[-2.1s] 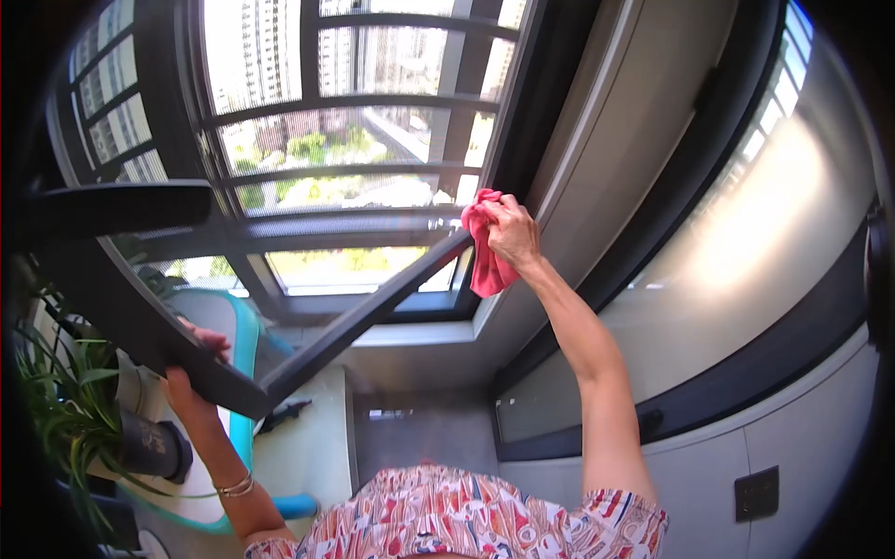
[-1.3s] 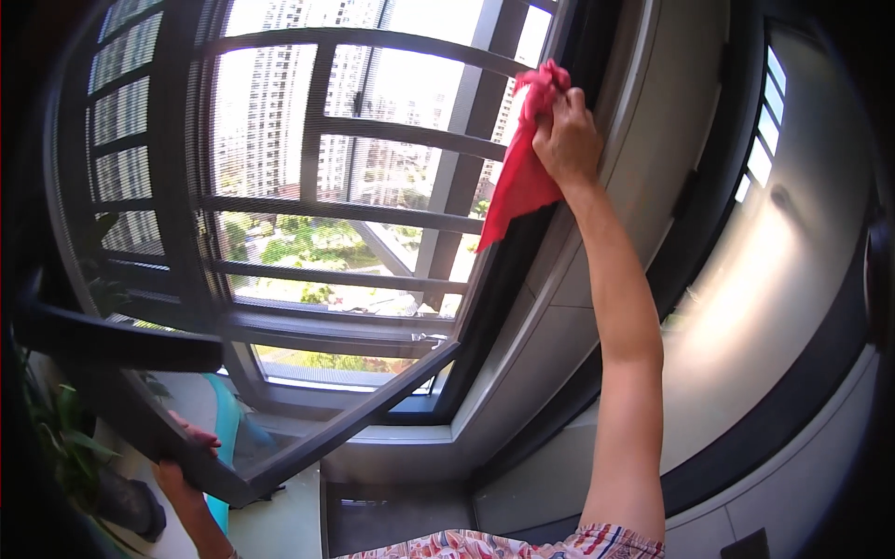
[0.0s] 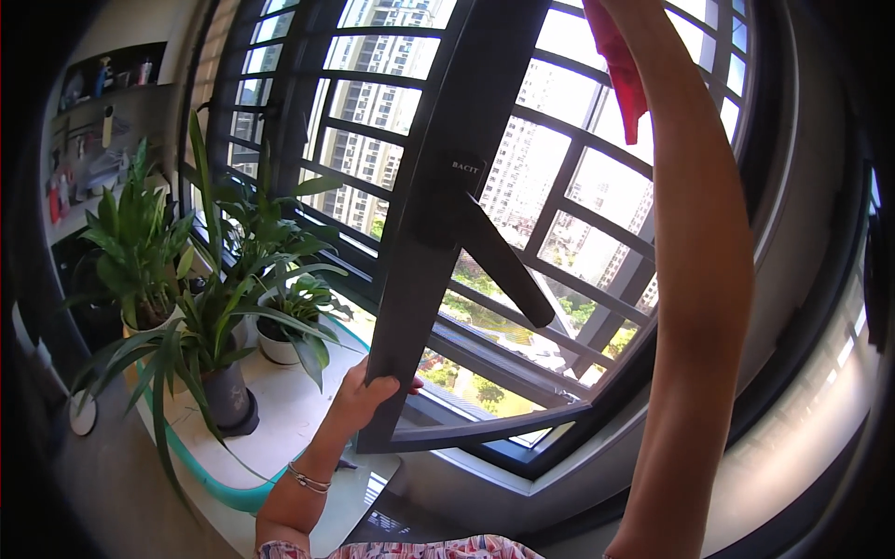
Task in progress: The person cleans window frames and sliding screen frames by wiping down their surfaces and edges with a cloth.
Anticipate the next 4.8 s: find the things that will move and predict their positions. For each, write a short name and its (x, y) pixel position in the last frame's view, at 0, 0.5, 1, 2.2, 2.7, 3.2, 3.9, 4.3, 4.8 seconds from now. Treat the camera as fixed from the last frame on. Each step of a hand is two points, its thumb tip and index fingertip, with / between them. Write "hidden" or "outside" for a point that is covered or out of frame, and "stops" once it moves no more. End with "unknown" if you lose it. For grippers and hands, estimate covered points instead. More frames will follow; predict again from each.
pink-red cleaning cloth: (618, 67) (524, 84) (551, 179) (397, 378) (378, 326) (387, 442) (394, 429) (489, 436) (572, 425)
dark-framed mesh window screen: (538, 224) (530, 229) (529, 273) (506, 302) (509, 353) (487, 386) (460, 388) (452, 390) (457, 382)
left hand: (397, 375)/(408, 361) (395, 369)/(413, 368) (359, 350)/(413, 360) (335, 338)/(388, 338) (316, 330)/(391, 333) (368, 371)/(409, 334) (387, 374)/(393, 352) (380, 381)/(390, 353) (381, 384)/(388, 360)
right hand: outside outside (503, 62)/(466, 28) (418, 382)/(411, 377) (408, 322)/(409, 291) (402, 456)/(391, 441) (399, 439)/(398, 420) (502, 437)/(503, 422) (580, 420)/(585, 403)

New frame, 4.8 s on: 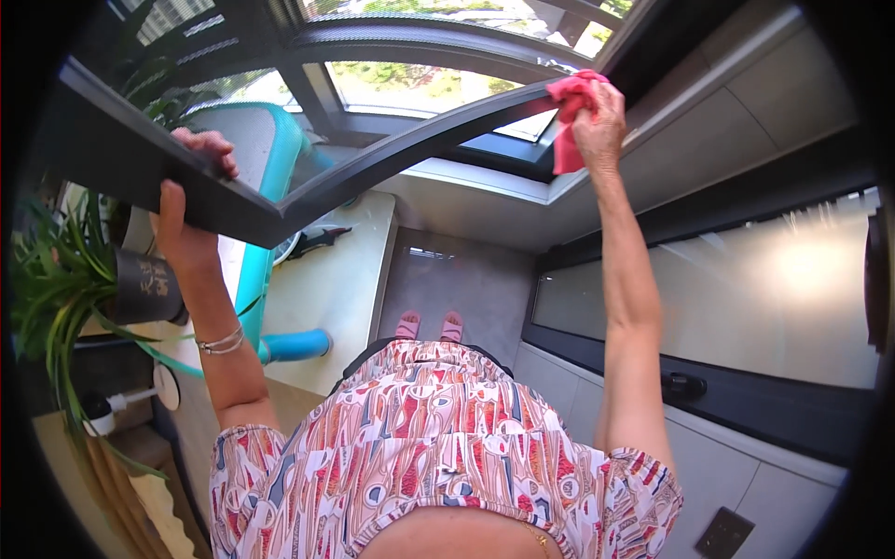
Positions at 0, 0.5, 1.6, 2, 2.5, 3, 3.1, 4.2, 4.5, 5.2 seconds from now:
pink-red cleaning cloth: (571, 112) (293, 225) (571, 129) (622, 61) (632, 46) (614, 71) (582, 120) (532, 142) (570, 131) (367, 192)
dark-framed mesh window screen: (308, 98) (313, 74) (321, 62) (329, 57) (320, 49) (331, 61) (326, 61) (331, 74) (309, 80) (312, 119)
left hand: (165, 193)/(195, 139) (162, 186)/(195, 134) (162, 193)/(193, 138) (158, 209)/(194, 153) (160, 210)/(192, 156) (157, 222)/(186, 158) (158, 211)/(195, 155) (154, 211)/(188, 144) (158, 206)/(188, 148) (168, 191)/(200, 126)
right hand: (582, 105)/(584, 79) (322, 230)/(303, 214) (595, 101)/(587, 78) (632, 57)/(640, 32) (669, 28)/(677, 5) (635, 62)/(638, 39) (605, 108)/(606, 83) (550, 128)/(547, 108) (606, 94)/(606, 74) (387, 195)/(378, 165)

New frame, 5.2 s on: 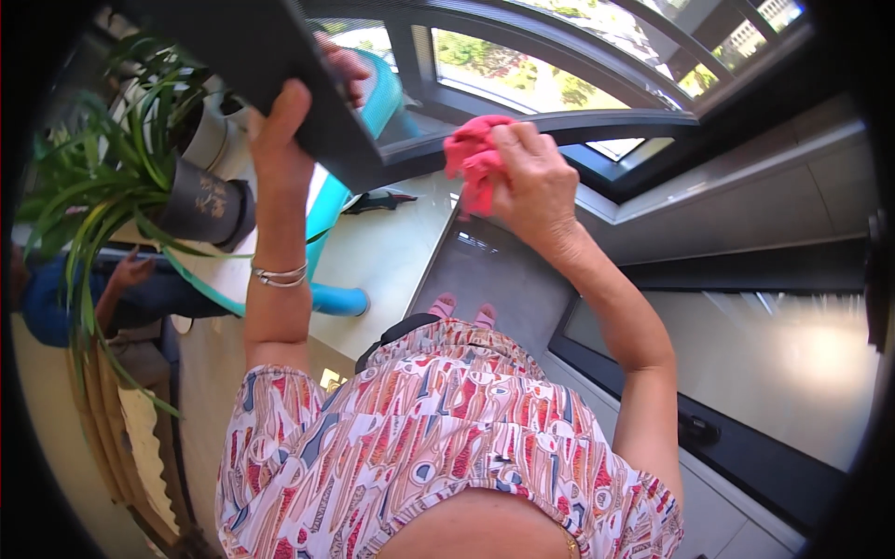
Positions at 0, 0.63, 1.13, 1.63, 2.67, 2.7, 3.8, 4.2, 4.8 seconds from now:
pink-red cleaning cloth: (475, 158) (450, 158) (395, 172) (434, 164) (593, 138) (578, 137) (671, 154) (615, 149) (565, 219)
dark-framed mesh window screen: (461, 70) (465, 77) (467, 73) (467, 73) (440, 45) (440, 44) (445, 42) (441, 41) (443, 59)
left hand: (290, 90)/(327, 42) (312, 144)/(381, 133) (317, 138)/(378, 129) (308, 147)/(374, 130) (293, 154)/(366, 136) (293, 154)/(365, 135) (287, 158)/(358, 138) (289, 153)/(357, 130) (300, 145)/(363, 124)
right hand: (494, 166)/(494, 135) (473, 166)/(462, 142) (420, 180)/(409, 155) (463, 172)/(445, 143) (609, 148)/(621, 120) (588, 150)/(605, 118) (690, 140)/(697, 114) (631, 135)/(651, 104) (614, 180)/(593, 165)

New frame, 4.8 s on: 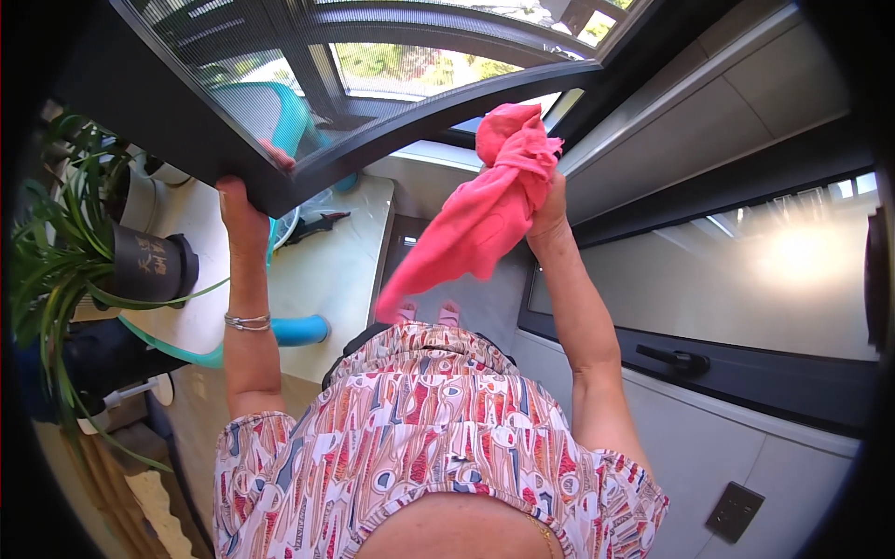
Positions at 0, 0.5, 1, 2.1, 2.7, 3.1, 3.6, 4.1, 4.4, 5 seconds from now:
pink-red cleaning cloth: (489, 200) (532, 161) (581, 71) (377, 144) (673, 64) hidden outside hidden hidden hidden
dark-framed mesh window screen: (336, 73) (334, 74) (332, 76) (325, 67) outside outside outside outside outside outside
left hand: (216, 187)/(274, 153) (216, 197)/(278, 159) (216, 204)/(282, 165) (216, 192)/(275, 149) (228, 196)/(277, 157) (235, 205)/(285, 167) (237, 200)/(289, 173) (241, 199)/(289, 176) (243, 203)/(290, 185) (232, 206)/(264, 182)
right hand: (531, 150)/(507, 141) (582, 145)/(565, 129) (555, 82)/(595, 59) (379, 178)/(373, 165) (682, 58)/(704, 57) unknown

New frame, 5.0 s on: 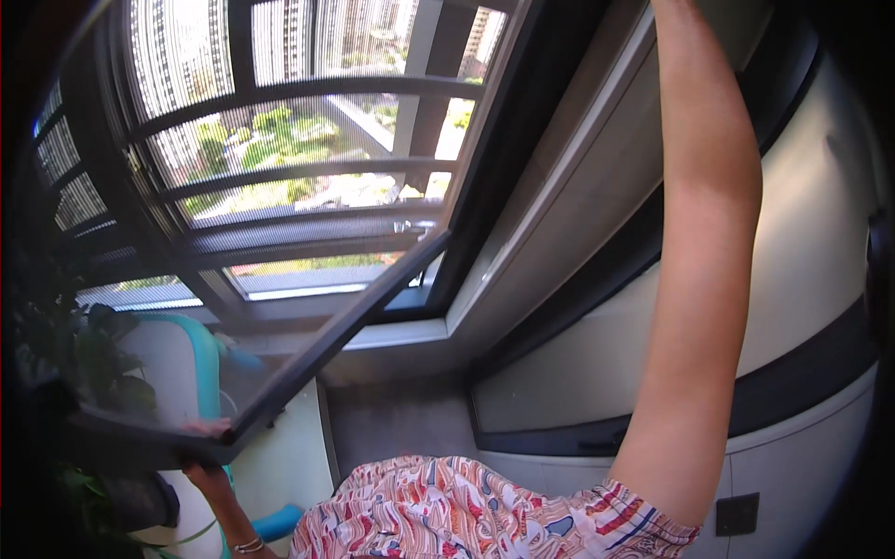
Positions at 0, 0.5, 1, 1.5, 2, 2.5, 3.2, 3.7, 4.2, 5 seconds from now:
pink-red cleaning cloth: hidden hidden (455, 243) (416, 312) (582, 158) outside outside outside (541, 123) (443, 301)
dark-framed mesh window screen: (238, 196) (228, 251) (242, 238) (249, 219) (239, 214) (235, 198) (238, 128) (241, 175) (232, 262) (255, 230)
left hand: (186, 456)/(201, 427) (175, 470)/(201, 424) (173, 474)/(196, 433) (176, 472)/(197, 434) (183, 461)/(209, 422) (185, 463)/(213, 427) (193, 448)/(220, 420) (186, 468)/(194, 424) (180, 475)/(198, 415) (181, 481)/(200, 434)

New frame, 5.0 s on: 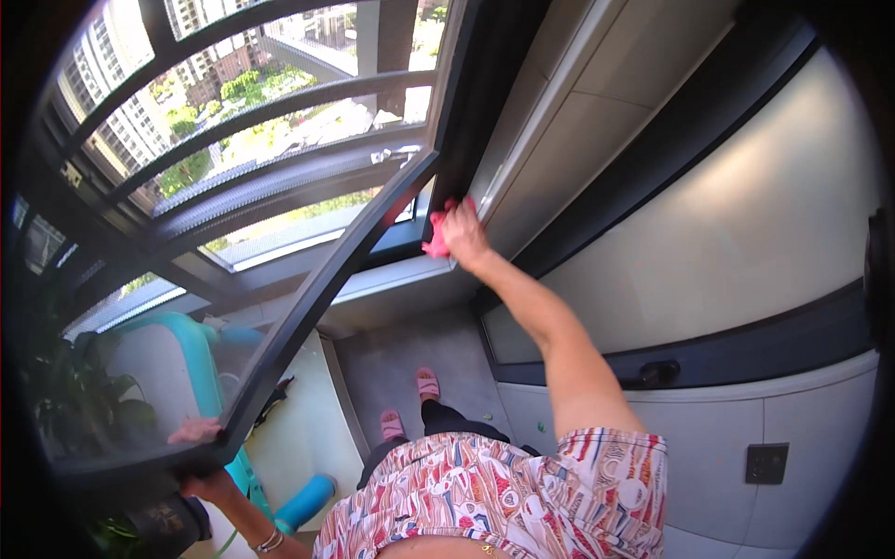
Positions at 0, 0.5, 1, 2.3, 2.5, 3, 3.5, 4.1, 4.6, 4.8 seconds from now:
pink-red cleaning cloth: (438, 233) (492, 94) (595, 4) (578, 45) (523, 119) (417, 179) (275, 368) (392, 303) (389, 288) (415, 287)
dark-framed mesh window screen: (210, 196) (218, 191) (230, 157) (220, 207) (202, 237) (171, 294) (180, 319) (182, 301) (238, 239) (330, 219)
left hand: (188, 495)/(198, 437) (181, 483)/(194, 428) (186, 482)/(194, 434) (182, 488)/(192, 432) (183, 490)/(194, 431) (181, 489)/(196, 424) (174, 474)/(197, 412) (269, 466)/(275, 420) (384, 456)/(367, 443) (436, 471)/(411, 413)
right hand: (445, 226)/(449, 217) (531, 93)/(536, 63) outside outside (539, 118)/(534, 93) (439, 181)/(437, 148) (293, 379)/(278, 344) (412, 292)/(400, 272) (396, 270)/(380, 261) (413, 266)/(398, 254)

